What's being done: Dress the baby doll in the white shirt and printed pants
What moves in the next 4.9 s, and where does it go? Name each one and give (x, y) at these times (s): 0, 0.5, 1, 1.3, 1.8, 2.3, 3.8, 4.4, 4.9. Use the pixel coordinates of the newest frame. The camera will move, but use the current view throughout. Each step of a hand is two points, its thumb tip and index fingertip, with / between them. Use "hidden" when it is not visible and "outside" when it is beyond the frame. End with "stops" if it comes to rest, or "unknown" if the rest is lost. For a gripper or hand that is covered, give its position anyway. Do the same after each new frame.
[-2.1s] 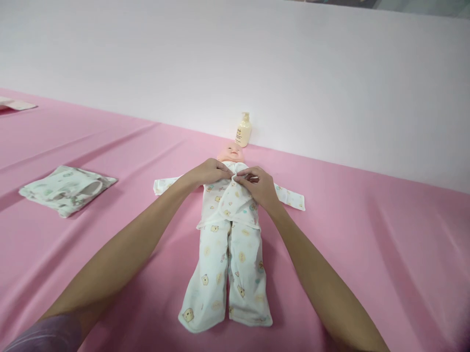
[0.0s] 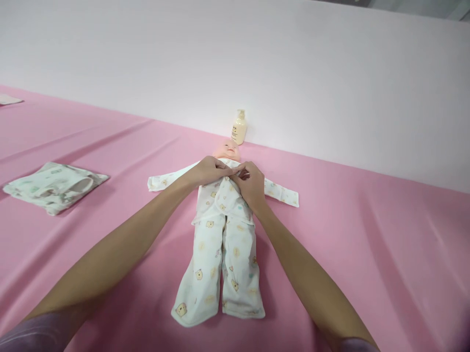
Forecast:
left hand: (237, 174)/(228, 177) (236, 172)/(231, 172) (232, 172)/(226, 172) (228, 165)/(223, 162) (227, 156)/(229, 157) (227, 156)/(228, 157) (228, 162)/(223, 164) (229, 162)/(227, 163) (230, 160)/(229, 161)
right hand: (228, 169)/(235, 173) (229, 168)/(236, 173) (231, 170)/(235, 172) (237, 164)/(237, 162) (230, 155)/(233, 156) (228, 158)/(231, 162) stops

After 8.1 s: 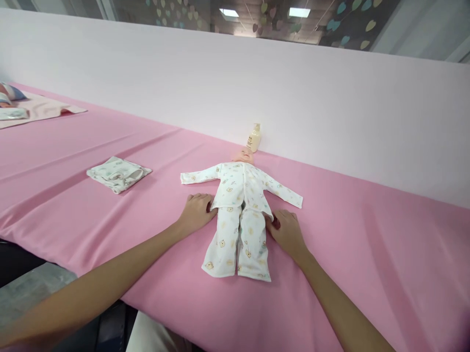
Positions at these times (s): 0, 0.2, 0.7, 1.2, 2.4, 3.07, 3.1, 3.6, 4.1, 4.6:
left hand: (216, 207)/(209, 210) (214, 208)/(204, 211) (208, 240)/(205, 232) (206, 275)/(204, 275) (241, 289)/(244, 289) (210, 182)/(206, 167) (212, 181)/(208, 167) (219, 173)/(216, 165) (187, 169)/(192, 168) (218, 168)/(219, 162)
right hand: (268, 216)/(277, 225) (272, 218)/(283, 227) (260, 246)/(267, 240) (242, 274)/(241, 279) (286, 298)/(285, 308) (281, 199)/(286, 188) (278, 197)/(283, 186) (284, 188)/(284, 183) (314, 206)/(310, 200) (280, 190)/(282, 180)

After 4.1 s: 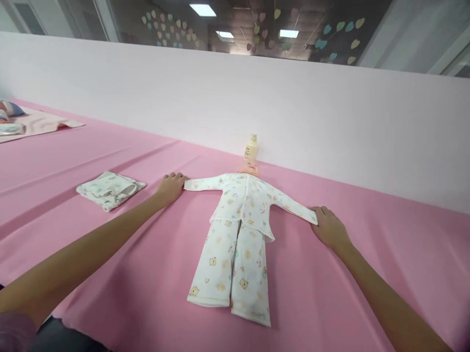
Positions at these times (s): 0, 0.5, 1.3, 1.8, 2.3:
left hand: (182, 182)/(188, 180) (214, 180)/(215, 174) (218, 205)/(219, 192) (214, 219)/(209, 219) (211, 221)/(203, 223)
right hand: (315, 218)/(311, 211) (279, 203)/(281, 192) (262, 221)/(263, 202) (269, 235)/(275, 242) (271, 238)/(281, 248)

